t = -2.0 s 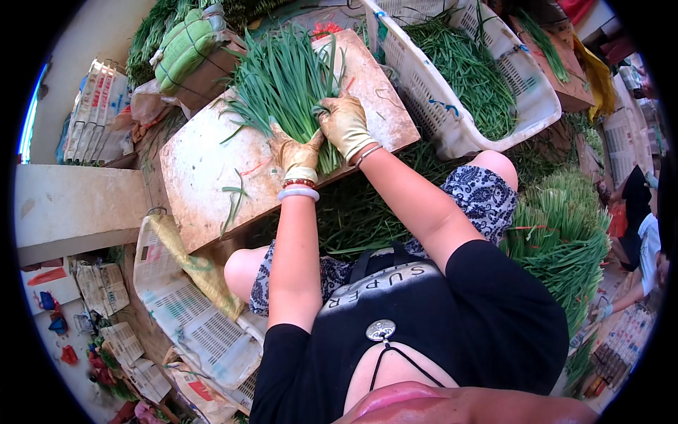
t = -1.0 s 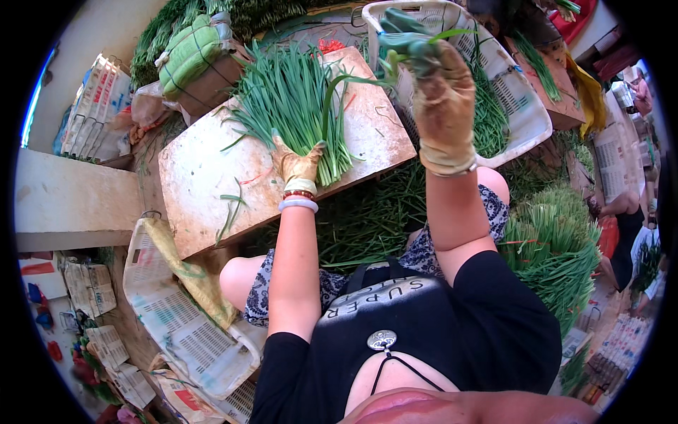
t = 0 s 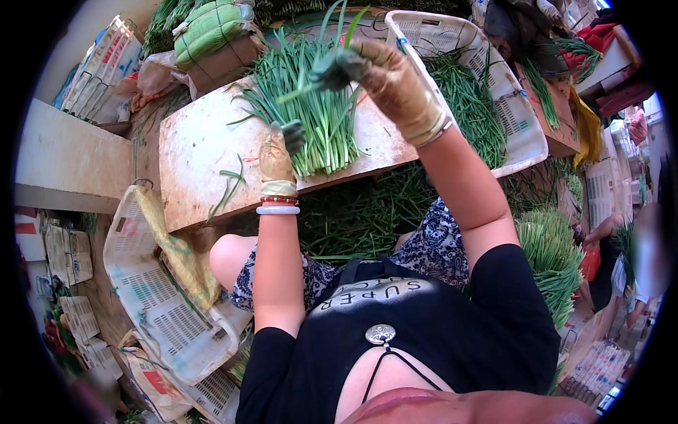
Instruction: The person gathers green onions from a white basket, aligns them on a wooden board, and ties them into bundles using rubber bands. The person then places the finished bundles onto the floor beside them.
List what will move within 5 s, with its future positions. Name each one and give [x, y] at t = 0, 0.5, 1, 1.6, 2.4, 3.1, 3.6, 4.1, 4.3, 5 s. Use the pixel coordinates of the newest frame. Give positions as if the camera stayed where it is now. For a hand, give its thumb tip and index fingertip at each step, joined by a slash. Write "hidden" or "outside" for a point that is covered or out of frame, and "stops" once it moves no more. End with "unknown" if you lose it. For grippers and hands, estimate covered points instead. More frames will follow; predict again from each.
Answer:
red tie strip: [250, 160] [250, 160] [250, 160] [250, 160] [250, 160] [250, 160] [250, 160] [352, 109] [353, 116] [358, 109]
single green onion stalk: [318, 83] [315, 137] hidden hidden hidden hidden hidden hidden hidden hidden
left hand: [280, 124]/[299, 124] [308, 121]/[315, 112] [297, 121]/[293, 116] [317, 131]/[306, 119] [329, 133]/[327, 122] [288, 136]/[277, 138] [311, 133]/[285, 136] [260, 159]/[262, 162] [258, 147]/[260, 151] [269, 135]/[270, 132]
right hand: [369, 63]/[341, 57] [354, 208]/[343, 204] [334, 138]/[335, 135] [340, 138]/[349, 127] [336, 138]/[336, 130] [356, 119]/[360, 124] [318, 119]/[340, 119] [369, 111]/[365, 100] [373, 113]/[367, 109] [365, 101]/[364, 101]

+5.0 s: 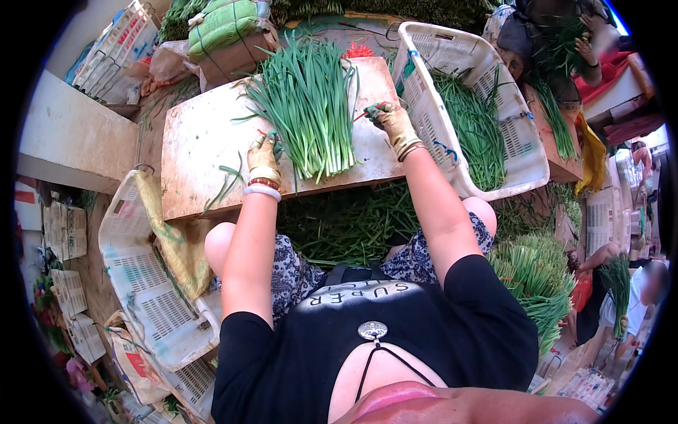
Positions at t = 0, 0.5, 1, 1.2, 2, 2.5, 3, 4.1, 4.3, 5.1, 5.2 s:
bundle of green onions: [309, 109] [297, 103] [299, 106] [298, 104] [301, 103] [301, 96] [301, 91] [300, 103] stops
red tie strip: [358, 118] [281, 125] [273, 130] [275, 130] [284, 128] [285, 129] hidden [324, 126] stops
left hand: [269, 136]/[271, 133] [284, 133]/[281, 132] [289, 135]/[286, 133] [288, 134]/[285, 132] [291, 134]/[291, 130] [279, 129]/[270, 125] [288, 123]/[288, 125] [314, 125]/[315, 110] stops
right hand: [367, 110]/[367, 110] [301, 129]/[296, 122] [297, 135]/[300, 127] [295, 135]/[299, 127] [299, 133]/[302, 127] [287, 137]/[289, 126] [291, 130]/[297, 125] [342, 108]/[340, 106] [331, 95]/[327, 85] [325, 99]/[331, 82] [322, 100]/[328, 87]

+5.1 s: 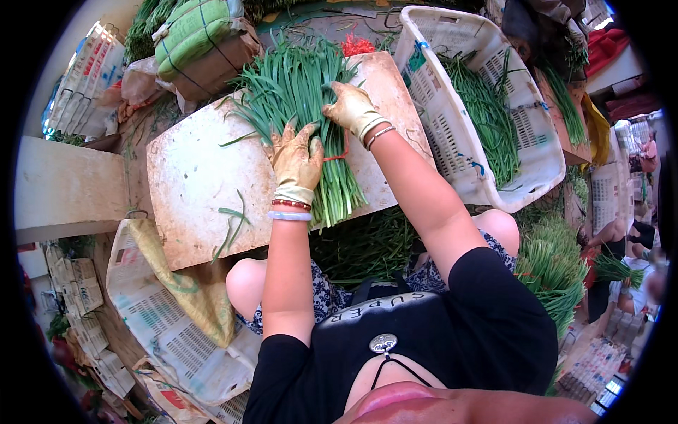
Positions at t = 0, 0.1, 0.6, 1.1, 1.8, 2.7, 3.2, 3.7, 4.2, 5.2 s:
bundle of green onions: [304, 119] [304, 118] [303, 117] [304, 115] [306, 108] [306, 108] [301, 108] [300, 117] [291, 130] [301, 80]
red tie strip: [336, 157] [336, 157] [336, 157] [336, 157] [336, 157] [336, 157] [336, 157] [315, 151] [296, 168] [351, 223]
left hand: [317, 143]/[314, 127] [319, 144]/[315, 127] [323, 142]/[318, 124] [326, 135]/[317, 117] [334, 133]/[327, 123] [338, 139]/[332, 121] [336, 138]/[329, 123] [281, 146]/[272, 149] [283, 159]/[294, 144] [283, 110]/[268, 83]
right hand: [327, 107]/[331, 85] [323, 109]/[328, 90] [335, 92]/[338, 88] [326, 99]/[322, 92] [329, 101]/[310, 87] [331, 91]/[327, 79] [304, 100]/[300, 97] [325, 120]/[327, 135] [290, 154]/[284, 143] [311, 150]/[325, 79]

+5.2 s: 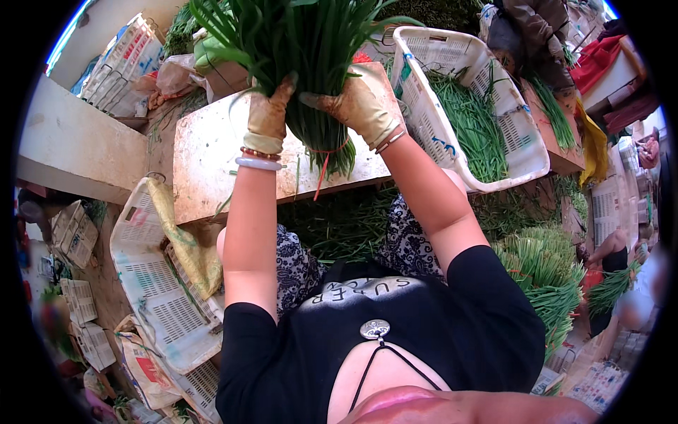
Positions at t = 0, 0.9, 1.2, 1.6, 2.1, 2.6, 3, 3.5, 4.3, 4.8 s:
bundle of green onions: [307, 69] [295, 119] [294, 125] [295, 123] [295, 127] [295, 127] [295, 127] [295, 127] [303, 126] [301, 125]
red tie strip: [325, 152] [304, 153] [302, 151] [298, 149] [291, 160] [296, 152] [299, 152] [308, 147] [314, 141] [305, 141]
left hand: [291, 84]/[284, 67] [316, 166]/[284, 162] [274, 170]/[269, 157] [280, 166]/[277, 158] [279, 170]/[277, 161] [288, 156]/[284, 152] [288, 164]/[278, 168] [298, 175]/[295, 174] [303, 155]/[296, 161] [311, 164]/[307, 161]
right hand: [305, 105]/[321, 65] [321, 148]/[318, 148] [338, 155]/[335, 144] [324, 147]/[324, 147] [323, 147]/[323, 139] [321, 144]/[323, 138] [321, 162]/[318, 153] [293, 189]/[297, 186] [336, 146]/[333, 150] [310, 145]/[306, 137]

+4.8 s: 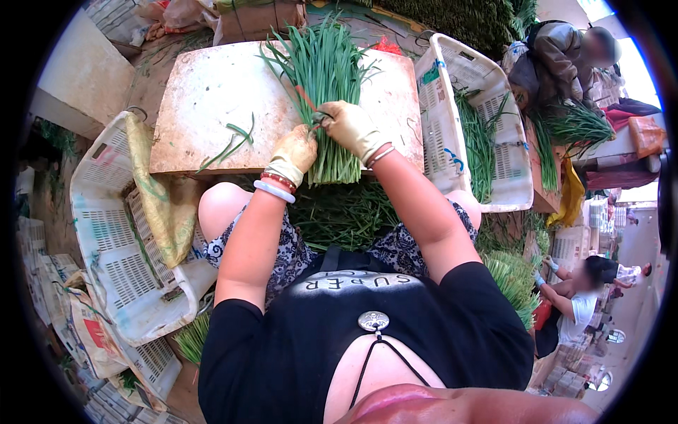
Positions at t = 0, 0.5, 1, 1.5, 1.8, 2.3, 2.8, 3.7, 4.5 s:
bundle of green onions: [324, 95] [332, 93] [337, 91] [323, 99] [317, 101] [315, 106] [409, 78] [107, 235] [214, 382]
red tie strip: [317, 113] [334, 103] [380, 130] [302, 125] [317, 125] [308, 115] hidden hidden [206, 361]
left hand: [313, 139]/[309, 134] [342, 128]/[343, 118] [362, 133]/[357, 129] [316, 133]/[316, 136] [296, 128]/[307, 130] [285, 114]/[307, 117] [228, 18]/[295, 22] [76, 328]/[47, 314] [237, 367]/[207, 374]
right hand: [323, 119]/[319, 109] [340, 106]/[342, 115] [409, 116]/[404, 123] [320, 125]/[349, 115] [331, 116]/[344, 111] [345, 133]/[349, 97] [444, 28]/outside [338, 130]/[325, 11] [369, 81]/[365, 18]

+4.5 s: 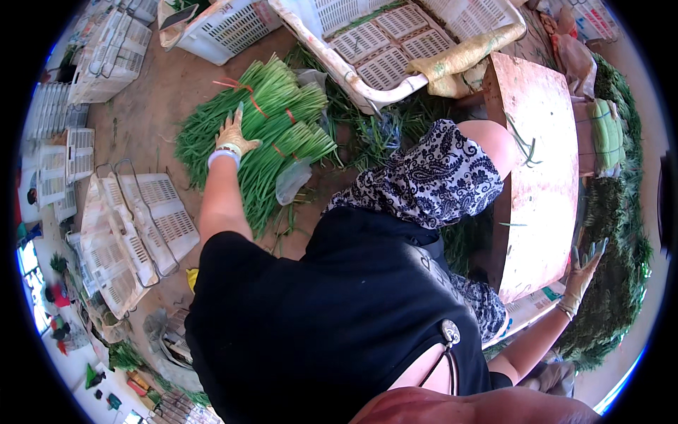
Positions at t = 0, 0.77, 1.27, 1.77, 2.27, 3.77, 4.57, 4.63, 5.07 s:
red tie strip: hidden hidden hidden hidden [595, 287] [536, 243] stops
handful of green onions: hidden hidden hidden hidden hidden [493, 323] [483, 307] stops
left hand: [251, 138]/[234, 100] [536, 157]/[552, 144] [519, 200]/[536, 189] [516, 202]/[533, 194] [518, 206]/[535, 197] [512, 253]/[523, 258] [514, 259]/[522, 259] stops
right hand: [575, 248]/[604, 240] [481, 362]/[482, 362] [551, 286]/[551, 284] [558, 229]/[560, 226] [597, 303]/[597, 305] [475, 349]/[475, 352] [459, 324]/[452, 335] [457, 321]/[451, 330] [452, 326]/[451, 330]

